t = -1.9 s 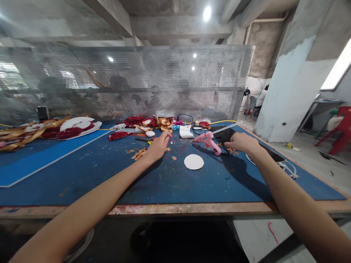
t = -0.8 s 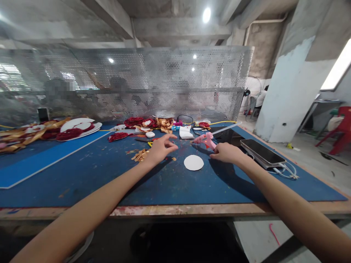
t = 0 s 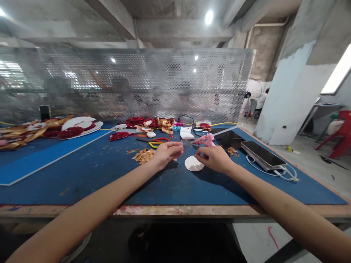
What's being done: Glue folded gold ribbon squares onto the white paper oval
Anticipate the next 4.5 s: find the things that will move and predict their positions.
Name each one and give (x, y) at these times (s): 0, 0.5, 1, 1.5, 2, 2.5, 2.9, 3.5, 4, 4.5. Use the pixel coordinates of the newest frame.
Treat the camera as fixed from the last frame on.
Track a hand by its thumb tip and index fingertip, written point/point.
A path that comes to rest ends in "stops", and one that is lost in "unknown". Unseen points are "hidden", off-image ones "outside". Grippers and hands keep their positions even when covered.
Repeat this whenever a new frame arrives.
left hand: (185, 149)/(183, 144) (170, 135)/(169, 142) (170, 140)/(167, 139) (162, 136)/(164, 135) (163, 138)/(161, 135) (168, 139)/(163, 136) (168, 138)/(163, 135) (162, 137)/(161, 136) (169, 139)/(166, 136) (170, 140)/(170, 139)
right hand: (197, 155)/(198, 157) (198, 156)/(199, 158) (197, 159)/(199, 161) (198, 161)/(199, 163) (198, 162)/(199, 163) stops

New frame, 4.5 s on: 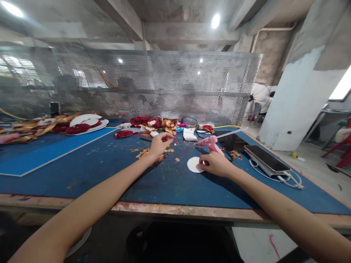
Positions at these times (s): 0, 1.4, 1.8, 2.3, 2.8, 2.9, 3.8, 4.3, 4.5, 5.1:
left hand: (173, 140)/(174, 139) (179, 159)/(177, 158) stops

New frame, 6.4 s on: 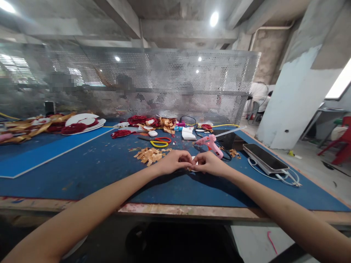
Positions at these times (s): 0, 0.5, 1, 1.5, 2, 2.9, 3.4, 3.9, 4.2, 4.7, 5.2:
pink hot glue gun: (210, 141) (210, 141) (210, 141) (210, 141) (210, 141) (211, 142) (206, 150) stops
small gold ribbon square: (193, 164) (192, 161) (195, 156) (193, 156) (184, 151) (181, 150) (180, 149) (182, 151) stops
left hand: (193, 167)/(192, 166) (195, 159)/(192, 160) (195, 156)/(196, 157) (193, 154)/(193, 154) (184, 147)/(185, 148) (181, 149)/(183, 150) (181, 148)/(182, 148) (184, 149)/(184, 149) stops
right hand: (191, 168)/(193, 170) (193, 165)/(195, 167) (194, 155)/(197, 158) (193, 156)/(197, 158) (224, 136)/(228, 146) (211, 150)/(212, 151) (201, 153)/(204, 154) stops

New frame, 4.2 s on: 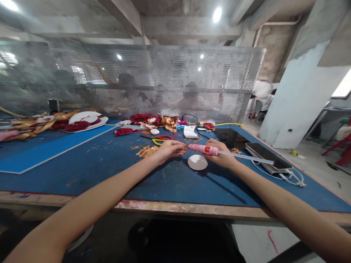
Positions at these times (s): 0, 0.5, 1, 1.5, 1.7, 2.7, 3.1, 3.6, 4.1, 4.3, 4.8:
pink hot glue gun: (206, 149) (206, 149) (206, 148) (206, 149) (206, 149) (209, 144) (211, 141) stops
small gold ribbon square: (185, 149) (185, 149) (185, 149) (185, 149) (185, 149) (176, 142) (184, 145) (190, 151) (196, 157) stops
left hand: (186, 146)/(186, 147) (185, 147)/(186, 147) (186, 147)/(186, 147) (185, 147)/(186, 148) (186, 147)/(186, 148) (176, 139)/(178, 139) (184, 144)/(187, 143) (190, 150)/(192, 150) (196, 157)/(197, 158) stops
right hand: (204, 153)/(207, 156) (203, 152)/(207, 155) (203, 151)/(208, 155) (203, 151)/(208, 154) (204, 152)/(210, 155) (208, 150)/(207, 149) (211, 143)/(215, 142) (210, 152)/(217, 157) (200, 157)/(198, 160) (201, 158)/(197, 162) (201, 157)/(199, 160)

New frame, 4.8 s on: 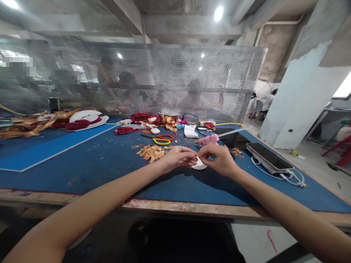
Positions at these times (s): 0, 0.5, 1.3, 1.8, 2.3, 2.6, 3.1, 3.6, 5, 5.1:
left hand: (198, 156)/(198, 156) (197, 158)/(198, 156) (198, 159)/(196, 157) (198, 158)/(195, 158) (198, 158)/(195, 159) (198, 161)/(196, 157) (198, 157)/(196, 157) (195, 159)/(195, 160) (195, 161)/(191, 162) (195, 161)/(191, 163)

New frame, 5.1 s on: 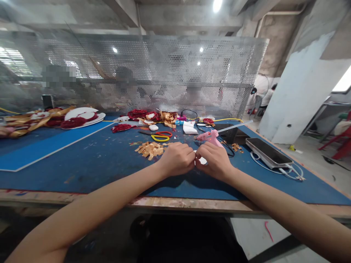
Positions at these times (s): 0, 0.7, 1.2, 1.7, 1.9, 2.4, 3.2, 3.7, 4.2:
small gold ribbon square: hidden (197, 151) (196, 151) (196, 152) (199, 152) (215, 150) (234, 147) hidden hidden
left hand: (194, 157)/(189, 159) (192, 153)/(192, 154) (192, 152)/(192, 153) (193, 153)/(193, 153) (190, 150)/(192, 150) (183, 148)/(186, 147) (183, 147)/(186, 147) (158, 137)/(159, 138) (174, 144)/(174, 143)
right hand: (199, 157)/(199, 159) (201, 154)/(203, 155) (199, 153)/(198, 151) (201, 155)/(199, 154) (202, 152)/(199, 152) (225, 144)/(225, 144) (238, 145)/(238, 144) (234, 139)/(234, 141) (227, 137)/(227, 139)

